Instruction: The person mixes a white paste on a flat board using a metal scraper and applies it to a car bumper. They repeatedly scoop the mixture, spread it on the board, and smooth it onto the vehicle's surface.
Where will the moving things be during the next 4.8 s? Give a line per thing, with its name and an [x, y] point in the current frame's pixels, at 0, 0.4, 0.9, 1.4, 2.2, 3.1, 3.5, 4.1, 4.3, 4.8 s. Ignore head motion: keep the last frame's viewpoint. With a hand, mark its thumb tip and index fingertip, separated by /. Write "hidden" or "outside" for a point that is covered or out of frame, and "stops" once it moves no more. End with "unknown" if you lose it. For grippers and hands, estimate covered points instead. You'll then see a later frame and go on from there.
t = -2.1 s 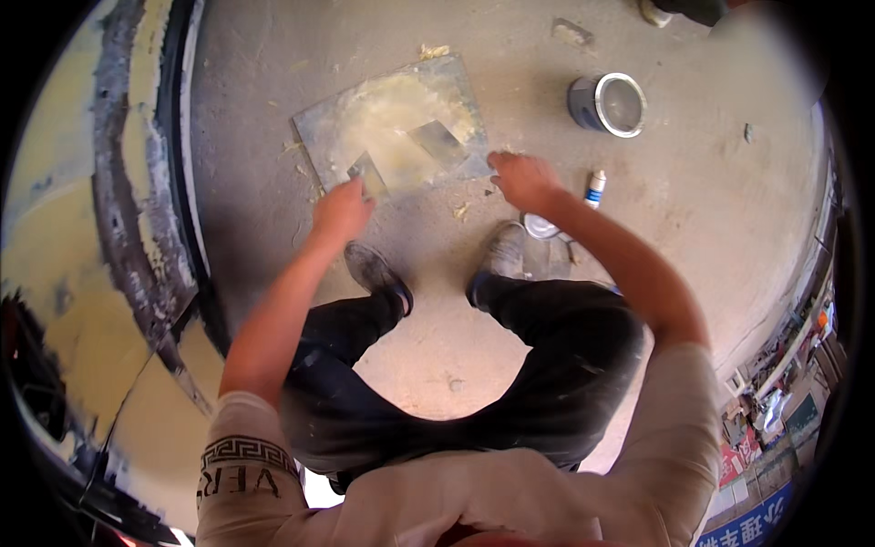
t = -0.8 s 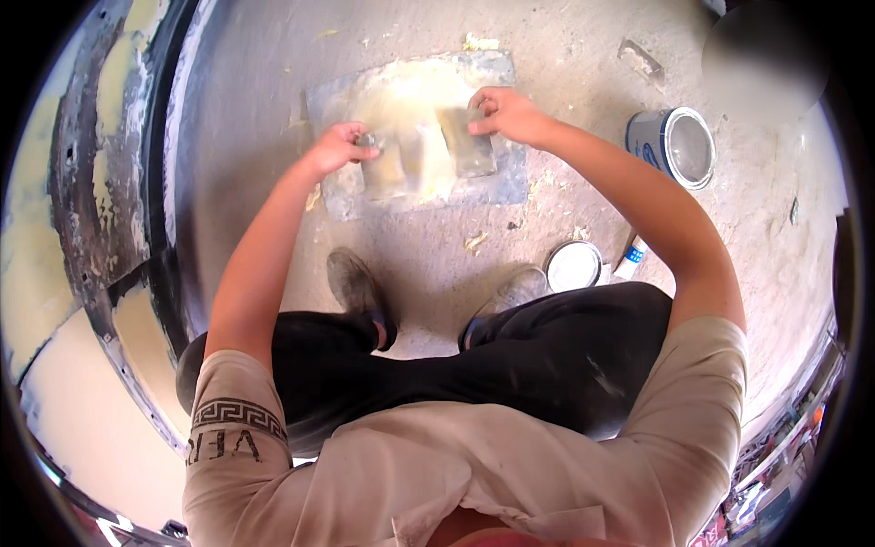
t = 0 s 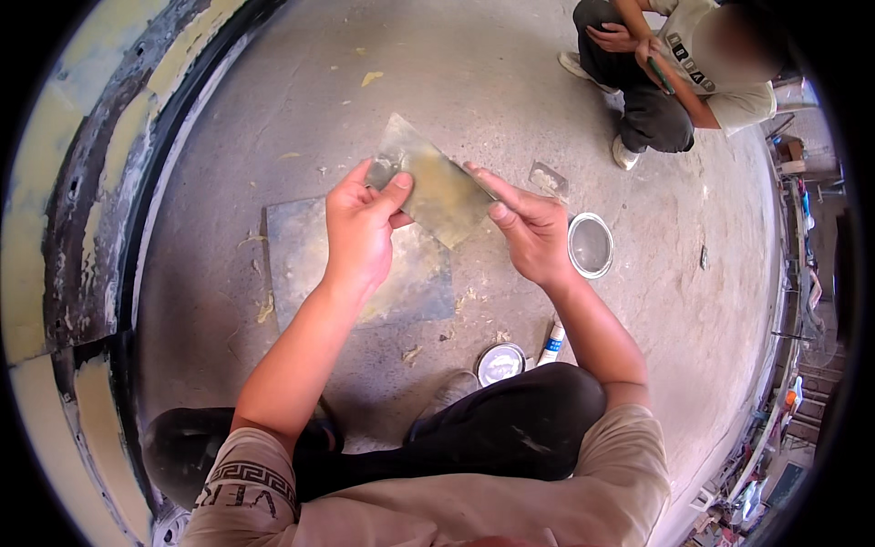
wide metal scraper: [429, 181] [391, 160] [418, 195] [417, 233] [563, 345] hidden hidden [513, 349] [523, 347] [509, 347]
small metal scraper: [483, 186] [506, 172] [492, 206] [452, 289] hidden hidden hidden [357, 180] [443, 302] [481, 285]
left hand: [406, 175]/[399, 158] [377, 180]/[373, 171] [393, 205]/[383, 193] [399, 210]/[395, 214] [499, 369]/[512, 382] unknown
right hand: [493, 205]/[482, 173] [499, 187]/[498, 164] [499, 190]/[496, 173] [448, 241]/[450, 245] [571, 302]/[543, 291] [487, 332]/[470, 335] [473, 346]/[459, 354] [516, 325]/[492, 329] [526, 320]/[498, 324] [514, 322]/[489, 329]

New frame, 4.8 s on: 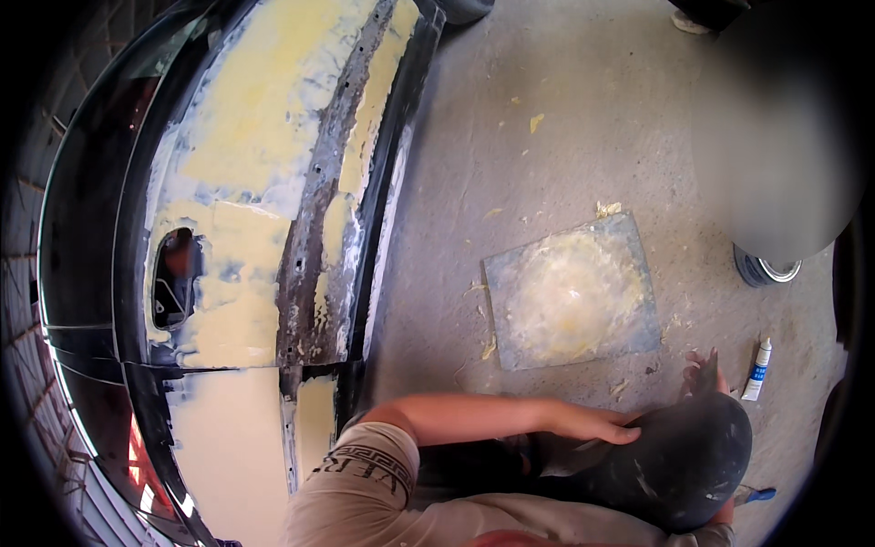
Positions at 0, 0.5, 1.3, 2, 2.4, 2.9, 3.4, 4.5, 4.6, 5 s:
wide metal scraper: [703, 377] [382, 224] [131, 240] [113, 272] stops
small metal scraper: [643, 311] [678, 290] [396, 102] [377, 65] [376, 61] [372, 66] [376, 57] [377, 55] [380, 42] [371, 62]
left hand: [639, 428]/[646, 435] [374, 201]/[374, 210] [111, 213]/[125, 229] [86, 239]/[105, 255] stops
right hand: [713, 347]/[691, 358] [688, 263]/[680, 258] [407, 82]/[407, 87] [382, 49]/[387, 55] [380, 46]/[386, 50] [379, 51]/[380, 56] [380, 41]/[384, 41] [379, 38]/[374, 43] [386, 37]/[382, 41] [379, 48]/[379, 54]

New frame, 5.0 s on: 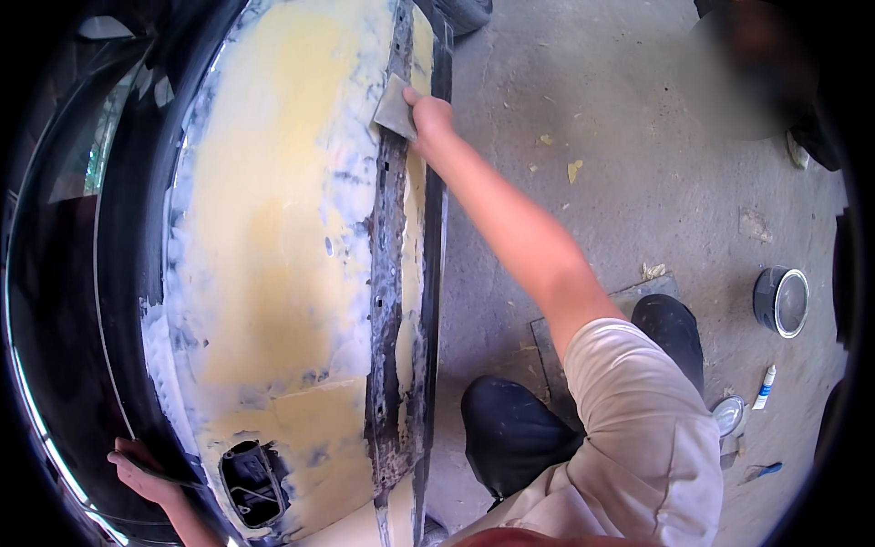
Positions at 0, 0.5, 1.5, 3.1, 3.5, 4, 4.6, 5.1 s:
wide metal scraper: [160, 472] [155, 463] [161, 446] hidden [700, 376] [683, 425] [656, 479] [536, 379]
small metal scraper: [396, 109] [452, 117] hidden hidden hidden hidden hidden [708, 366]
left hand: [105, 453]/[138, 459] [107, 443]/[137, 455] [113, 428]/[141, 433] [514, 247]/[544, 266] [703, 352]/[701, 343] [732, 419]/[736, 441] [668, 488]/[656, 479] [550, 357]/[541, 347]
right hand: [407, 90]/[403, 96] [468, 99]/[452, 98] [481, 386]/[488, 357] [745, 404]/[756, 371] [763, 441]/[751, 425] [762, 464]/[760, 452] [758, 452]/[759, 440] [702, 360]/[712, 347]

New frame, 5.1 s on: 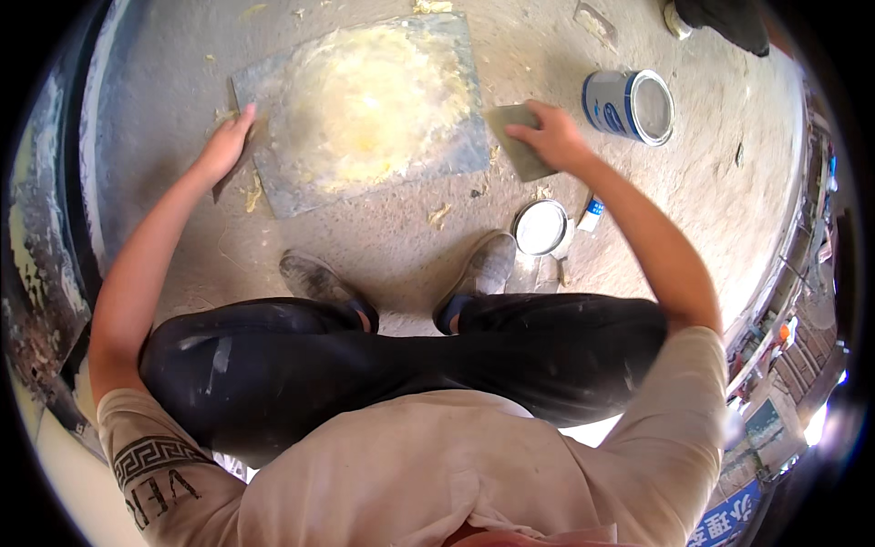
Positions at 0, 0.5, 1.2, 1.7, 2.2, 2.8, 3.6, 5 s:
wide metal scraper: [238, 157] [258, 189] [264, 196] [264, 195] [266, 193] [261, 192] [267, 199] [267, 196]
small metal scraper: [521, 141] [453, 136] [411, 146] [385, 154] [361, 168] [406, 155] [440, 72] [411, 85]
left hand: [255, 114]/[248, 112] [268, 152]/[266, 115] [275, 165]/[269, 115] stops
right hand: [512, 127]/[526, 120] [451, 128]/[466, 117] [418, 146]/[422, 131] [395, 157]/[397, 144] [371, 174]/[372, 161] [402, 148]/[419, 139] [435, 58]/[455, 51] [402, 71]/[422, 67]

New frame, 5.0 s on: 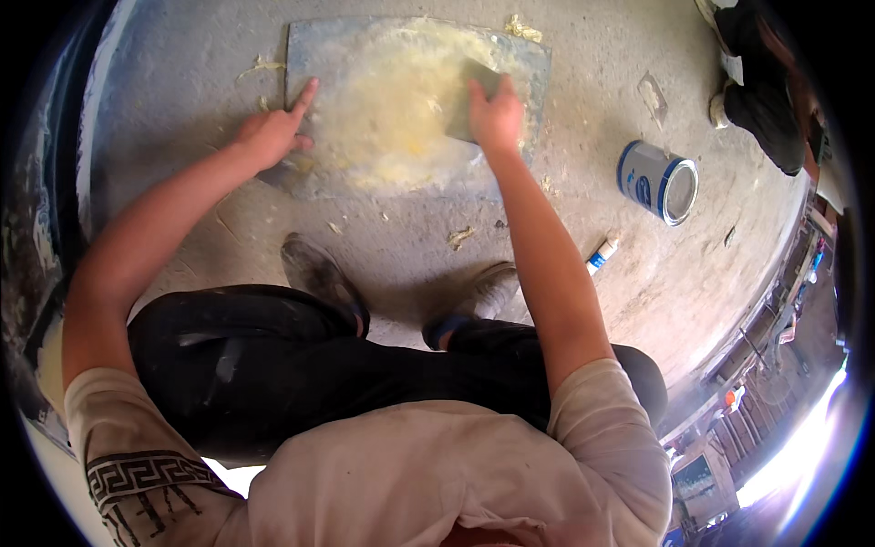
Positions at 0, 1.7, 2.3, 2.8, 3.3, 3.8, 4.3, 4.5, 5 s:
wide metal scraper: [286, 170] [282, 163] [279, 123] [259, 119] [258, 113] [244, 100] [250, 96] [250, 100] [296, 105]
small metal scraper: [473, 100] [403, 84] [504, 129] [426, 123] [302, 209] [242, 257] [313, 339] [345, 225] [391, 137]
left hand: [305, 142]/[312, 80] [303, 134]/[316, 82] [304, 90]/[286, 90] [283, 89]/[263, 96] [286, 77]/[264, 82] [265, 64]/[254, 68] [277, 56]/[266, 67] [281, 62]/[270, 74] [363, 79]/[362, 88]
right hand: [470, 82]/[489, 85] [394, 74]/[411, 69] [510, 106]/[524, 108] [425, 109]/[445, 106] [311, 202]/[323, 188] [262, 263]/[257, 250] [349, 330]/[321, 322] [376, 225]/[355, 210] [425, 118]/[422, 95]

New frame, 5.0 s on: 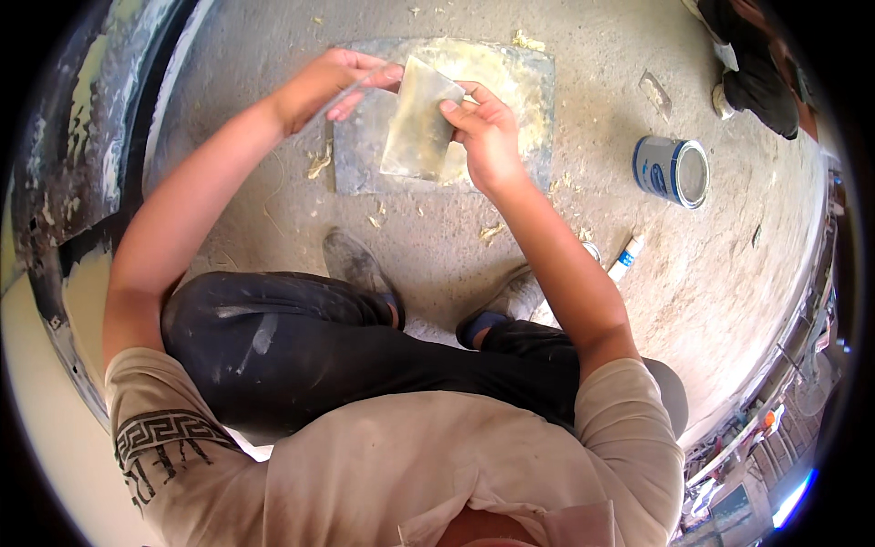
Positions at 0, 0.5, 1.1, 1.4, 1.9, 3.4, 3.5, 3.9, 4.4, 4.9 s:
wide metal scraper: [344, 93] [351, 181] [248, 161] hidden hidden hidden hidden hidden hidden hidden
small metal scraper: [420, 120] [524, 61] [279, 232] [338, 301] [399, 187] [401, 191] [399, 192] [389, 195] [301, 233] [384, 283]
left hand: [395, 71]/[395, 85] [400, 136]/[376, 146] [271, 129]/[284, 150] [256, 213]/[291, 231] [221, 341]/[246, 334] [241, 331]/[259, 317] [233, 351]/[250, 339] [229, 264]/[246, 251] [230, 353]/[248, 341] [226, 299]/[239, 283]
right hand: [445, 103]/[443, 88] [552, 64]/[556, 52] [291, 219]/[273, 220] [338, 319]/[312, 276] [383, 178]/[366, 167] [402, 149]/[365, 169] [398, 153]/[364, 170] [389, 176]/[372, 195] [288, 200]/[271, 221] [370, 282]/[356, 267]

